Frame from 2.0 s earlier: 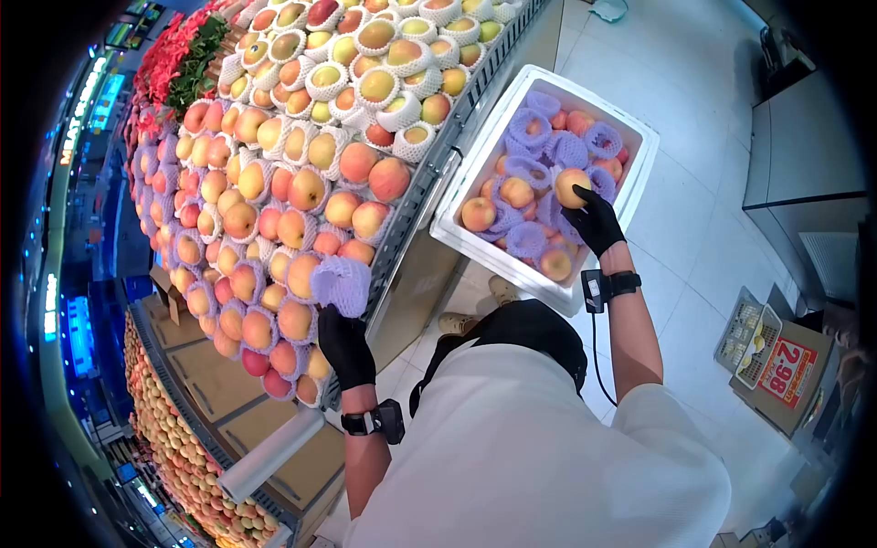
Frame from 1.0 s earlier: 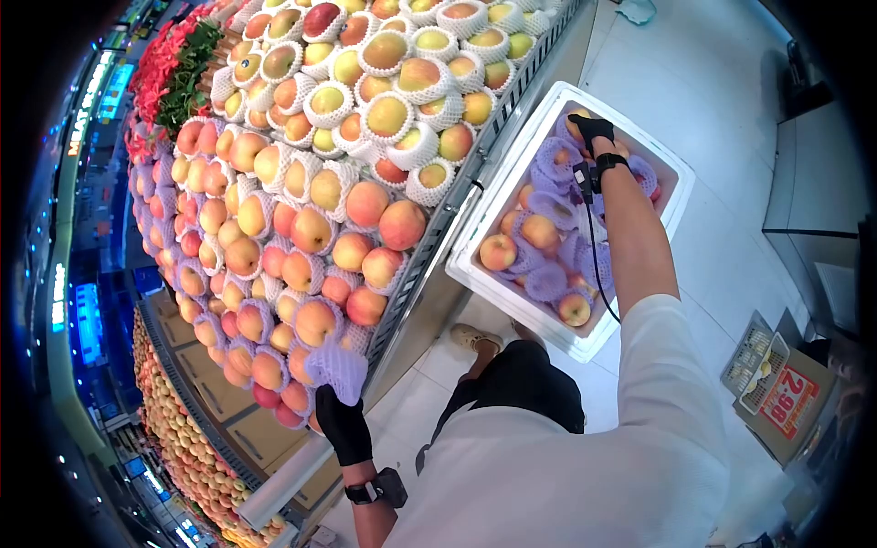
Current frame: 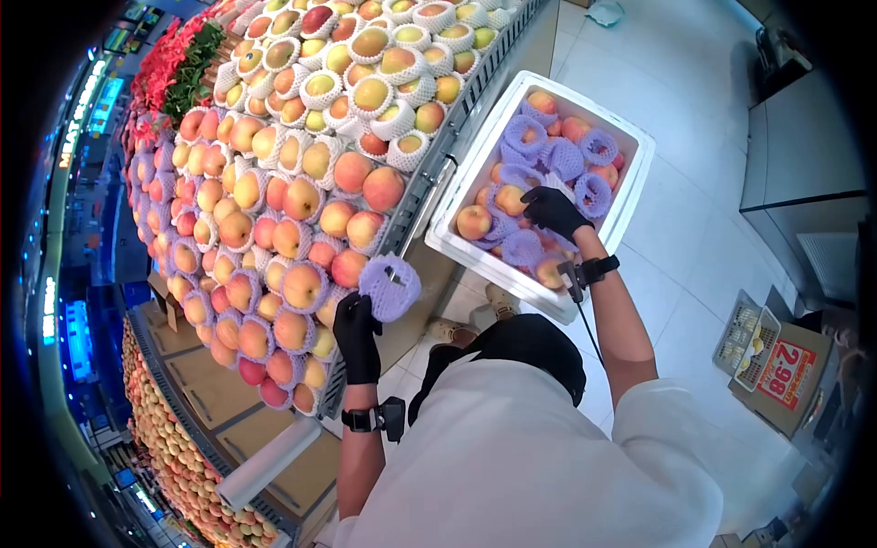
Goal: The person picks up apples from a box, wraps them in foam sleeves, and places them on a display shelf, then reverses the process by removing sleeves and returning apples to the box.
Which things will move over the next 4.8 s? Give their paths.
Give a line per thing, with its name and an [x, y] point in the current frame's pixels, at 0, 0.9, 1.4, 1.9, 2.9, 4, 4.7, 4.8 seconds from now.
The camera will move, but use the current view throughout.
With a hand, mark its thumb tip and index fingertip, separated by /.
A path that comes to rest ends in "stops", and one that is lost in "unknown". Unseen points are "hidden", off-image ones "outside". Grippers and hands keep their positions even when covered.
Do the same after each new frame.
purple foam sleeve: [389, 286] [441, 285] [498, 204] [493, 187] stops
left hand: [367, 299]/[367, 296] [430, 309]/[427, 287] [373, 336]/[369, 317] [353, 353]/[349, 338] [305, 353]/[329, 360] [287, 401]/[310, 408] [267, 415]/[285, 411] [262, 415]/[281, 413]
right hand: [527, 207]/[525, 207] [440, 279]/[445, 270] [500, 208]/[500, 200] [491, 175]/[514, 168] [517, 197]/[517, 199] [509, 201]/[513, 211] [463, 199]/[469, 200] [451, 186]/[454, 200]

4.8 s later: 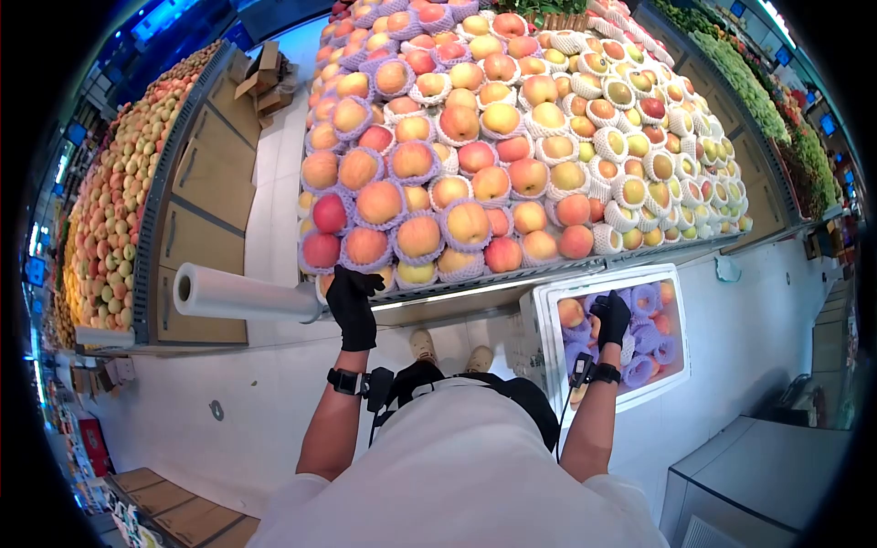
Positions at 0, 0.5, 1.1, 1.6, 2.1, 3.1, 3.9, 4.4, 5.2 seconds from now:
yellow-red apple: [348, 115] [348, 115] [348, 115] [348, 115] [348, 115] [342, 114] [344, 112] [355, 101] [445, 166]
purple foam sleeve: [349, 119] [349, 119] [349, 119] [349, 119] [349, 119] [337, 116] [339, 117] [347, 110] [430, 168]
left hand: [334, 269]/[358, 288] [308, 253]/[325, 274] [303, 239]/[313, 247] [302, 227]/[312, 232] [295, 230]/[307, 249] [292, 254]/[306, 268] [292, 249]/[306, 265] [296, 240]/[310, 257] [417, 182]/[423, 174]
right hand: [612, 291]/[601, 297] [603, 259]/[595, 269] [575, 243]/[574, 236] [534, 186]/[533, 186] [418, 124]/[429, 112] [335, 143]/[358, 97] [335, 142]/[359, 98] [348, 124]/[364, 95] [433, 190]/[448, 139]

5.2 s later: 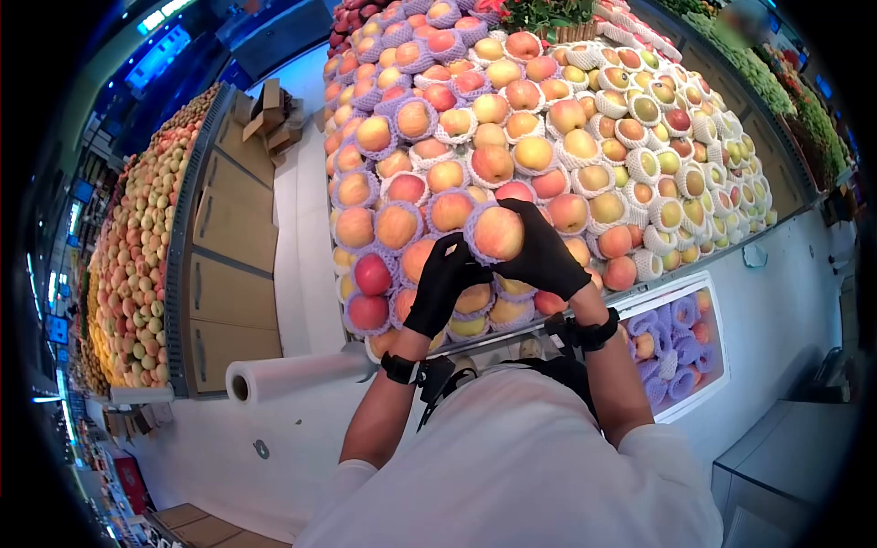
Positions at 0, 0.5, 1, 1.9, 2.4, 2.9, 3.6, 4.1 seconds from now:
yellow-red apple: [497, 233] [483, 239] [475, 259] [483, 235] [471, 240] [482, 233] [524, 281] [564, 300]
purple foam sleeve: [480, 234] [477, 227] [472, 238] [453, 224] [401, 241] [371, 271] [362, 285] [367, 286]
left hand: [468, 250]/[471, 237] [476, 264]/[468, 247] [463, 258]/[464, 247] [466, 257]/[454, 241] [399, 262]/[392, 250] [363, 278]/[372, 281] [370, 293]/[373, 295] [376, 294]/[380, 296]
right hand: [489, 261]/[497, 204] [495, 262]/[510, 202] [494, 280]/[491, 217] [466, 255]/[485, 220] [464, 263]/[489, 211] [467, 261]/[482, 236] [498, 299]/[517, 282] [565, 310]/[574, 293]

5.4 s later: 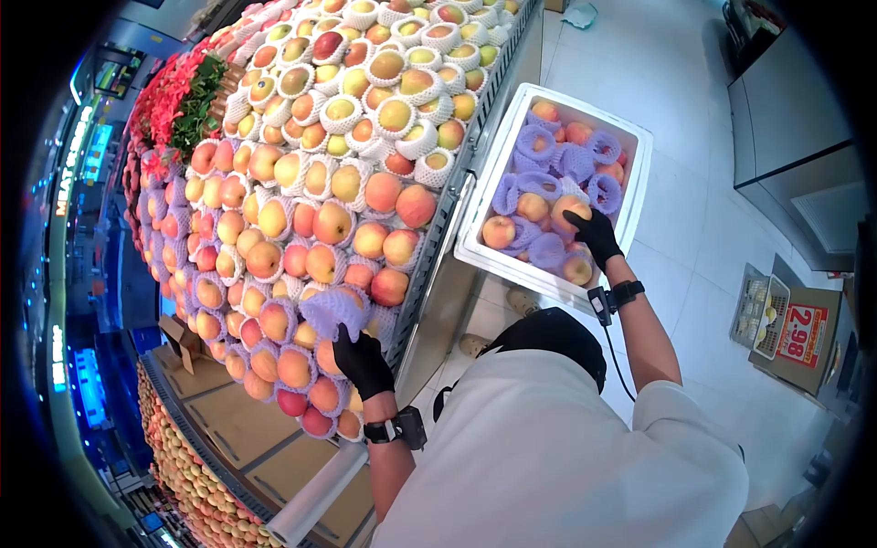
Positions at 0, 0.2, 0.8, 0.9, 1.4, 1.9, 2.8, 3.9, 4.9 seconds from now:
yellow-red apple: [570, 215] [596, 200] [595, 144] [596, 141] [602, 135] stops
purple foam sleeve: [334, 312] [337, 309] [347, 325] [349, 331] [356, 337] [392, 306] [457, 294] [567, 232] [561, 237]
left hand: [341, 323]/[349, 330] [347, 318]/[354, 324] [361, 330]/[369, 332] [366, 335]/[374, 338] [380, 345]/[381, 342] [399, 311]/[401, 310] [457, 309]/[461, 301] [436, 338]/[434, 327] [412, 348]/[422, 343]
right hand: [566, 214]/[571, 213] [594, 196]/[593, 206] [606, 133]/[588, 140] [609, 134]/[588, 141] [605, 125]/[591, 136] [594, 149]/[592, 151] [462, 299]/[449, 273] [571, 232]/[566, 211] [566, 211]/[564, 206]

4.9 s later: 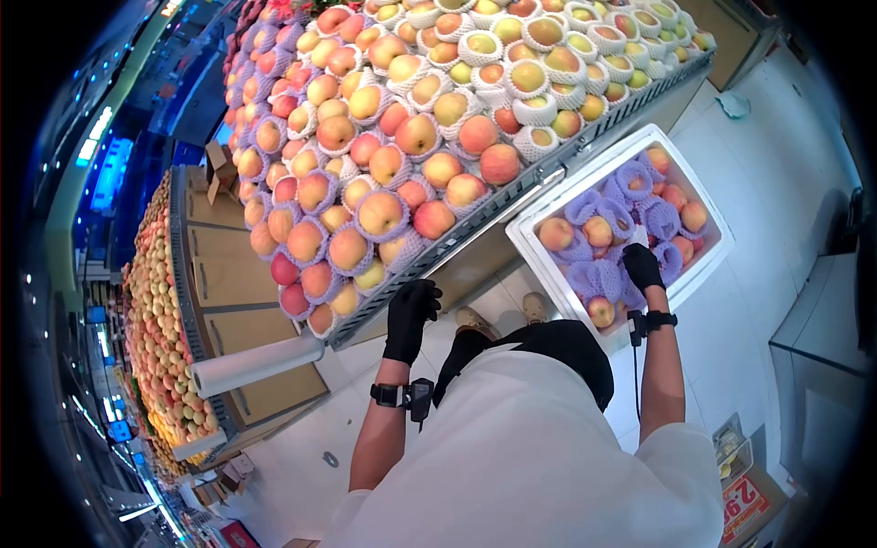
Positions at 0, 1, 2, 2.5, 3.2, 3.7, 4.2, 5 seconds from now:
yellow-red apple: [269, 136] [269, 136] [269, 136] [269, 136] [269, 136] [265, 140] [242, 149] [265, 251]
purple foam sleeve: [271, 138] [271, 138] [271, 138] [271, 138] [271, 138] [265, 146] [241, 158] [258, 249]
left hand: [422, 283]/[432, 285] [362, 326]/[373, 336] [269, 313]/[281, 316] [266, 309]/[279, 311] [264, 302]/[276, 305] [267, 306]/[276, 307] [259, 294]/[266, 290] [288, 273]/[280, 262]
right hand: [626, 254]/[626, 250] [568, 221]/[567, 218] [463, 177]/[465, 175] [402, 177]/[405, 169] [282, 153]/[263, 124] [275, 154]/[253, 125] [247, 168]/[230, 131] [258, 283]/[235, 231]

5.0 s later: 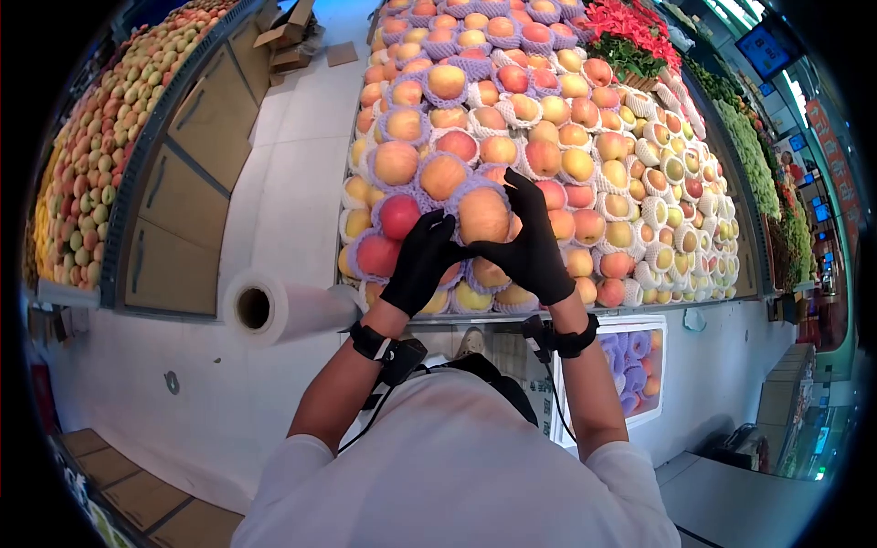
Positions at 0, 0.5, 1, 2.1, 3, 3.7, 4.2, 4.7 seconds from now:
yellow-red apple: [482, 216] [485, 227] [474, 218] [445, 234] [512, 240] [626, 299] [654, 358] [635, 406]
purple foam sleeve: [471, 204] [464, 211] [455, 199] [429, 210] [469, 236] [550, 267] [577, 289] [569, 310]
left hand: [465, 252]/[456, 229] [461, 239]/[456, 230] [459, 233]/[454, 221] [437, 247]/[438, 230] [458, 239]/[474, 237] [530, 267]/[539, 272] [564, 294]/[564, 299] [558, 313]/[554, 324]
right hand: [472, 251]/[510, 178] [467, 248]/[501, 204] [473, 247]/[490, 202] [444, 266]/[465, 224] [505, 264]/[537, 233] [606, 321]/[626, 300] [658, 370]/[657, 351] [639, 408]/[630, 409]

